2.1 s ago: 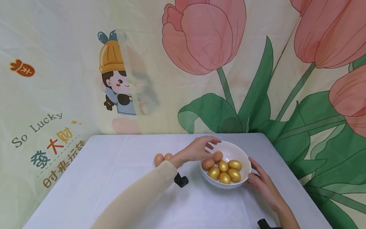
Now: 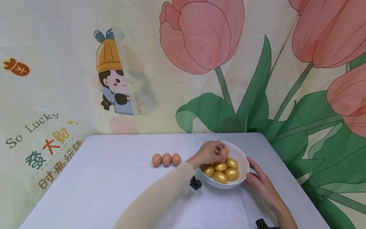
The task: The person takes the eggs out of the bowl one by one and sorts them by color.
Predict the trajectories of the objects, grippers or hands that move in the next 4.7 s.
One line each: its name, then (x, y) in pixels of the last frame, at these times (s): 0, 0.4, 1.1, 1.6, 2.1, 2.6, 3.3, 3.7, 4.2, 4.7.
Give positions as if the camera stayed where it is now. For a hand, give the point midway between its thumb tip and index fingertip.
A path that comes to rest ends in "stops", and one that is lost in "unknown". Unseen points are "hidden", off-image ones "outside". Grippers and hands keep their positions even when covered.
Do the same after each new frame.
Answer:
brown egg: (224, 153) (219, 147) (195, 141) (175, 142) (158, 146) (145, 152) (146, 160) stops
left hand: (224, 153) (220, 148) (196, 142) (174, 142) (157, 146) (145, 152) (145, 160) (146, 160) (146, 159) (148, 148)

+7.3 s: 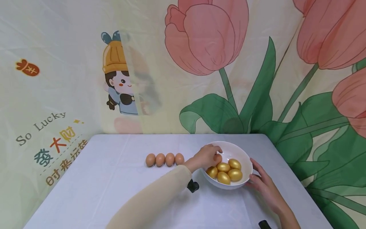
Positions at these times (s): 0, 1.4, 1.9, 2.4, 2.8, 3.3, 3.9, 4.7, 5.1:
brown egg: (217, 158) (224, 158) (225, 155) (220, 148) (206, 144) (189, 143) (162, 146) (143, 151) (140, 156)
left hand: (219, 159) (225, 158) (226, 156) (220, 149) (206, 144) (188, 143) (161, 146) (141, 151) (139, 155)

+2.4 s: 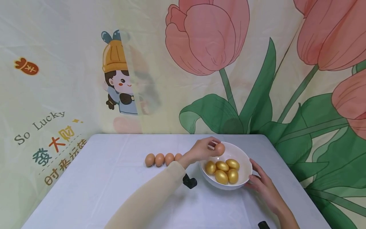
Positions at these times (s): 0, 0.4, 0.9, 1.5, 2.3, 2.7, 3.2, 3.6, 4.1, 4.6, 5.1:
brown egg: (220, 149) (206, 144) (189, 143) (162, 146) (142, 151) (140, 156) (140, 158) stops
left hand: (220, 149) (206, 144) (188, 143) (160, 146) (140, 151) (138, 155) (139, 157) stops

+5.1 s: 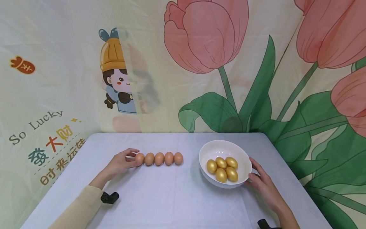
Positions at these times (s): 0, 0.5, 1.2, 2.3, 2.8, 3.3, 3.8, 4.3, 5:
left hand: (138, 158) (137, 151) (168, 138) (224, 154) (231, 159) (233, 160) (237, 163) (238, 166) (236, 160)

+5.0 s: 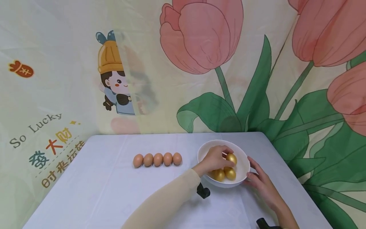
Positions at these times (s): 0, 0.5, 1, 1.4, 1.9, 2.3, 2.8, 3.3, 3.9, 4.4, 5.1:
golden egg: (231, 159) (221, 156) (203, 155) (185, 161) (178, 168) stops
left hand: (234, 159) (224, 156) (205, 156) (186, 162) (179, 169) (177, 172) (176, 172) (177, 170) (177, 169) (176, 165) (195, 152)

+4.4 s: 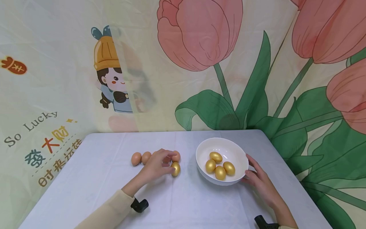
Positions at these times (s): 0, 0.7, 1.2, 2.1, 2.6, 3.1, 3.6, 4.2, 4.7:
golden egg: (216, 157) (216, 157) (216, 157) (218, 157) (220, 158) (224, 159) (223, 154) (216, 150) (204, 150)
left hand: (174, 163) (193, 151) (211, 150) (219, 153) (223, 159) (226, 160) (225, 155) (218, 150) (206, 150)

